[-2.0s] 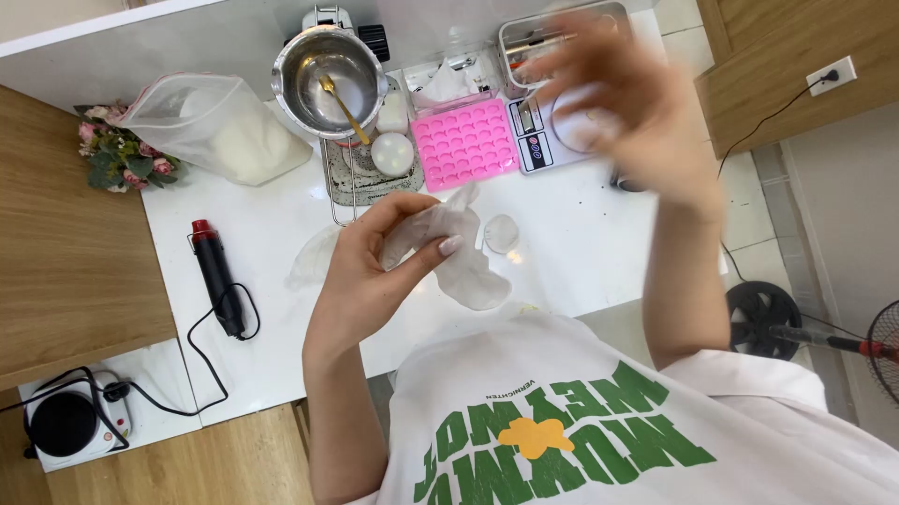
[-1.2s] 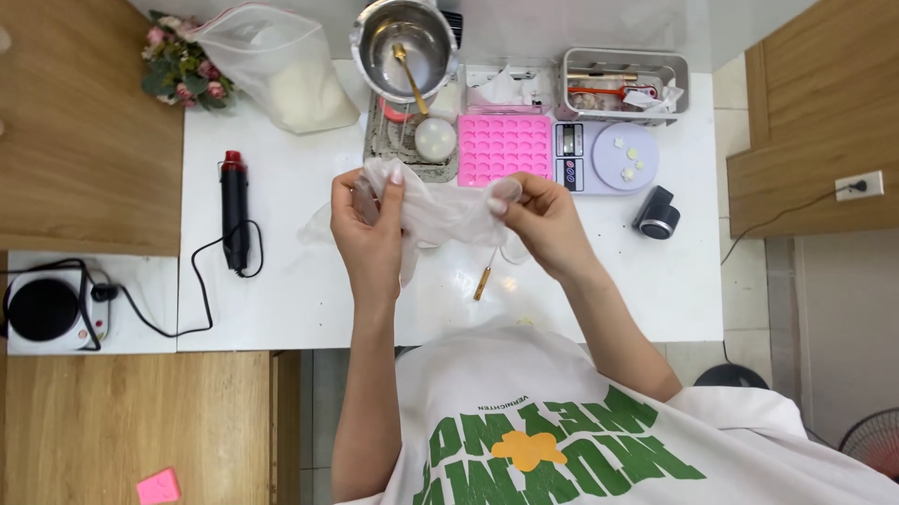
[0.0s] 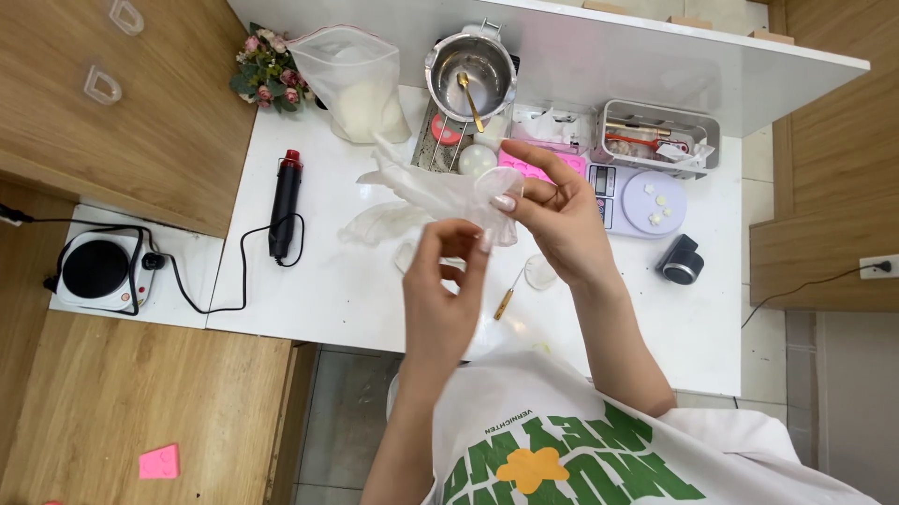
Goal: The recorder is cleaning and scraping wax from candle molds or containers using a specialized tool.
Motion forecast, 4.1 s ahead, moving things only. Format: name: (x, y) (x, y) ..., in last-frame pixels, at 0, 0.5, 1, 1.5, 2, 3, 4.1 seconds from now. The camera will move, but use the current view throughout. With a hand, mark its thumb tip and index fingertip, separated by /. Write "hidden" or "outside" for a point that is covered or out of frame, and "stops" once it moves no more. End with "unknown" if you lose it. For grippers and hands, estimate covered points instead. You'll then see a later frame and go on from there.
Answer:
translucent disposable glove: (447, 192) (489, 176) (524, 143) (557, 54) (550, 214) (530, 238) (614, 242)
left hand: (487, 243)/(479, 231) (465, 165)/(467, 124) (539, 76)/(560, 88) (621, 87)/(620, 80) (620, 220)/(627, 220) (604, 245)/(605, 241) (594, 285)/(598, 289)
right hand: (505, 206)/(513, 147) (553, 158)/(543, 155) (601, 168)/(562, 124) (632, 100)/(649, 120) (622, 235)/(612, 220) (578, 274)/(563, 256) (623, 244)/(611, 240)

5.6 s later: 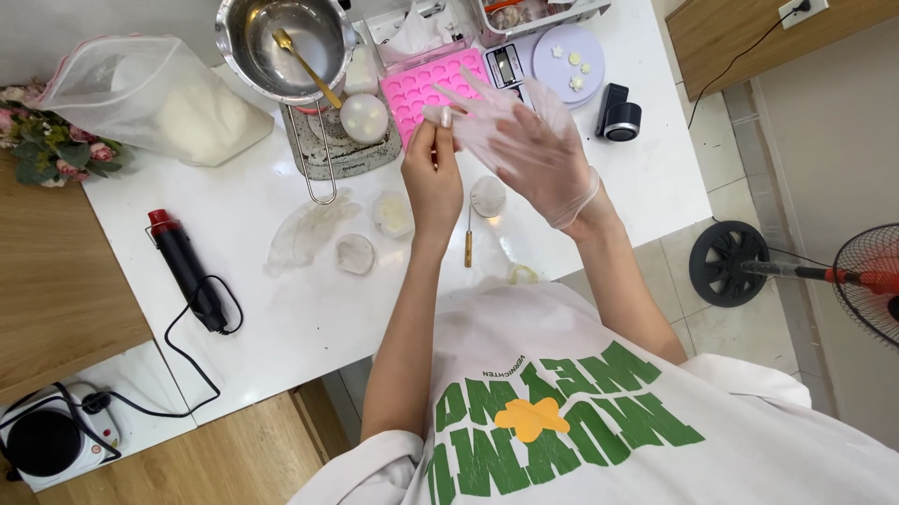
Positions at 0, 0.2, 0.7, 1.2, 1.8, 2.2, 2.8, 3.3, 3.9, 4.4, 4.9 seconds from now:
translucent disposable glove: (523, 147) (533, 139) (541, 117) (542, 90) (478, 80) (471, 49) (530, 34) (575, 13) (586, 65) (593, 110) hidden
left hand: (445, 120)/(460, 135) (463, 125)/(440, 87) (532, 183)/(535, 177) (530, 174)/(520, 170) (488, 142)/(496, 140) (486, 128)/(482, 120) (521, 116)/(516, 106) (544, 105)/(536, 87) (588, 198)/(570, 170) (547, 243)/(552, 244) (318, 306)/(307, 281)
right hand: (567, 125)/(516, 110) (595, 116)/(537, 81) (582, 110)/(545, 73) (587, 50)/(550, 23) (513, 28)/(455, 34) outside outside outside (652, 22)/outside (663, 34)/outside (535, 197)/(505, 192)

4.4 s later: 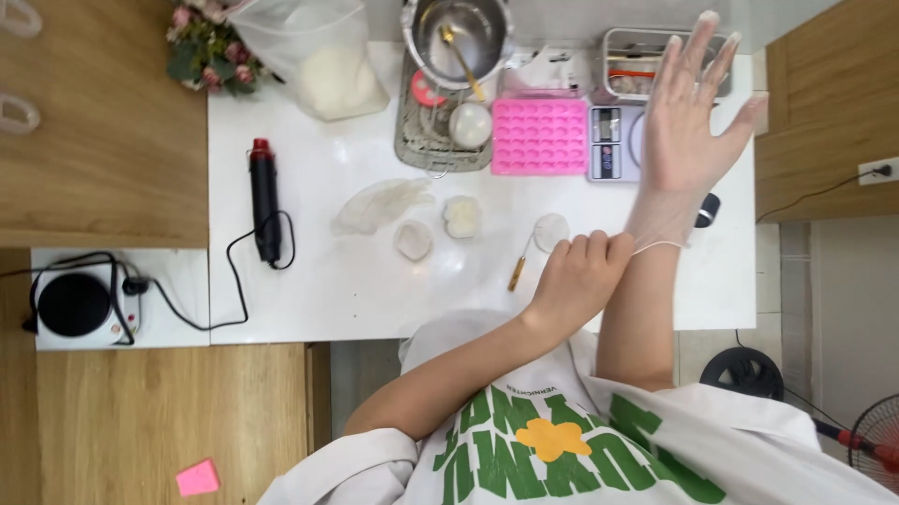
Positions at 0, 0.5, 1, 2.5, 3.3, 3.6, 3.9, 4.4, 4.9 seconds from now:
translucent disposable glove: (379, 205) (379, 205) (445, 268) (684, 162) (433, 192) (525, 292) (417, 179) (373, 277) (407, 306)
left hand: (602, 246)/(609, 245) (352, 250)/(352, 224) (404, 262)/(401, 249) (659, 183)/(686, 163) (467, 212)/(378, 241) (584, 354)/(481, 380) unknown
right hand: (767, 96)/(739, 39) (597, 209)/(569, 198) (491, 287)/(488, 243) (799, 90)/(800, 56) (543, 72)/(523, 44) (362, 148)/(342, 141) (414, 110)/(318, 9) (401, 329)/(398, 302) (384, 352)/(398, 350)

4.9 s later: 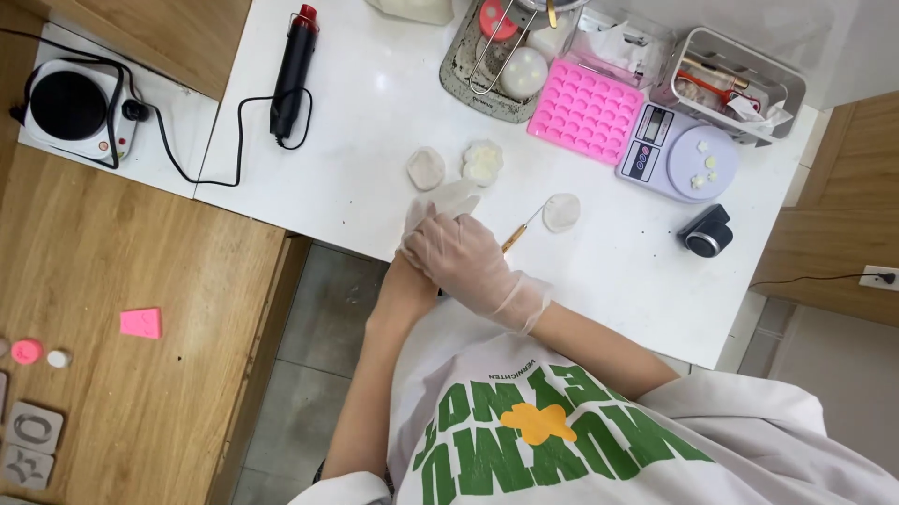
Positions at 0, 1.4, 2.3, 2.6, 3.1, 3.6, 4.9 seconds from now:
translucent disposable glove: (438, 213) (378, 171) (335, 78) (341, 44) (352, 12) outside (391, 37)
left hand: (427, 252)/(431, 219) (365, 168)/(369, 159) (303, 79)/(326, 55) (362, 11)/outside outside outside (414, 31)/outside
right hand: (409, 240)/(418, 247) (397, 226)/(407, 215) (364, 159)/(369, 150) (364, 133)/(373, 130) (359, 82)/(375, 89) (360, 76)/(372, 78) (403, 93)/(408, 107)

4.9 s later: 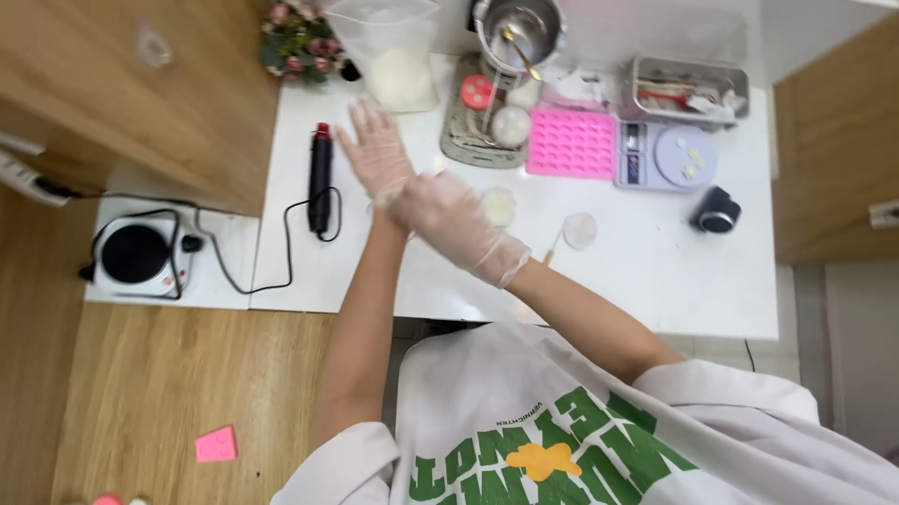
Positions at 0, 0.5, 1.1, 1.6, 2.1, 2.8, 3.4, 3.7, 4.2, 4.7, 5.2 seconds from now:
white round silicone mold: (427, 246) (427, 246) (469, 249) (485, 247) (493, 285) (510, 242) (667, 106) (699, 72) (626, 72) (613, 66) (607, 69)
yellow sculpting tool with white tips: hidden hidden hidden hidden hidden (647, 105) (734, 133) (706, 168) (665, 191) (637, 202) (622, 186)
translucent disposable glove: (377, 154) (424, 251) hidden hidden hidden hidden hidden hidden hidden hidden hidden
left hand: (390, 141)/(384, 109) (441, 212)/(422, 202) (471, 269)/(447, 237) (485, 271)/(456, 239) (497, 313)/(465, 291) (507, 270)/(463, 237) (579, 119)/(582, 112) (596, 84)/(606, 76) (550, 96)/(558, 74) (550, 97)/(546, 79) (550, 99)/(542, 84)
right hand: (401, 196)/(407, 205) (440, 301)/(447, 301) (623, 326)/(615, 321) (637, 280)/(629, 278) (632, 133)/(629, 137) (663, 109)/(667, 110) (775, 134)/(772, 140) (746, 133)/(747, 160) (665, 174)/(647, 178) (609, 185)/(620, 180) (596, 169)/(603, 167)

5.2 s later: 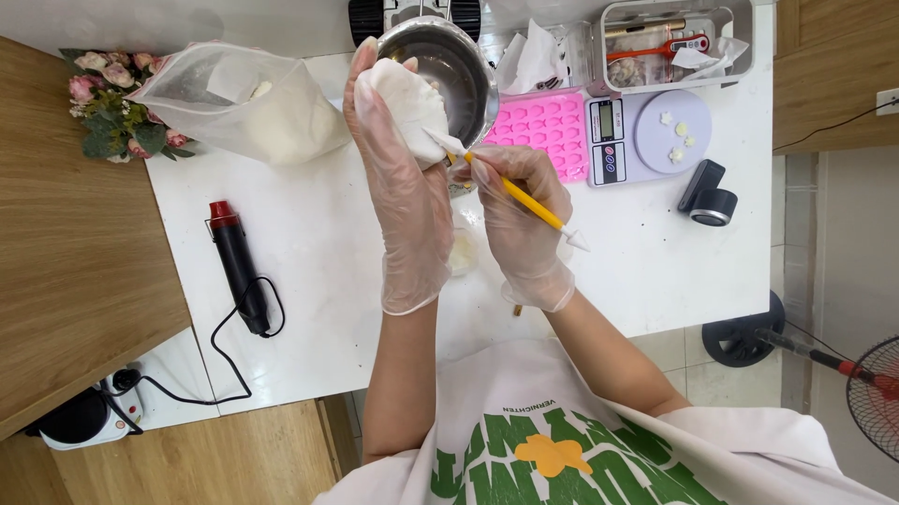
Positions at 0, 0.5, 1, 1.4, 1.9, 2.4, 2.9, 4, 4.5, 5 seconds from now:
white round silicone mold: (407, 112) (399, 105) (393, 101) (388, 97) (397, 93) (403, 100) (404, 100) (407, 96) (409, 100) (414, 101)
yellow sculpting tool with white tips: (511, 189) (509, 157) (503, 157) (495, 151) (493, 167) (485, 160) (486, 158) (494, 147) stops
left hand: (369, 106)/(367, 48) (359, 92)/(364, 45) (349, 86)/(366, 43) (344, 80)/(362, 39) (359, 69)/(378, 35) (364, 74)/(387, 46) (367, 70)/(401, 51) (362, 53)/(420, 50) (361, 64)/(420, 62) (373, 73)/(408, 67)
right hand: (475, 167)/(484, 164) (472, 143)/(482, 141) (465, 143)/(476, 145) (457, 140)/(467, 141) (453, 158)/(467, 157) (448, 146)/(457, 142) (448, 146)/(461, 145) (456, 131)/(467, 133) stops

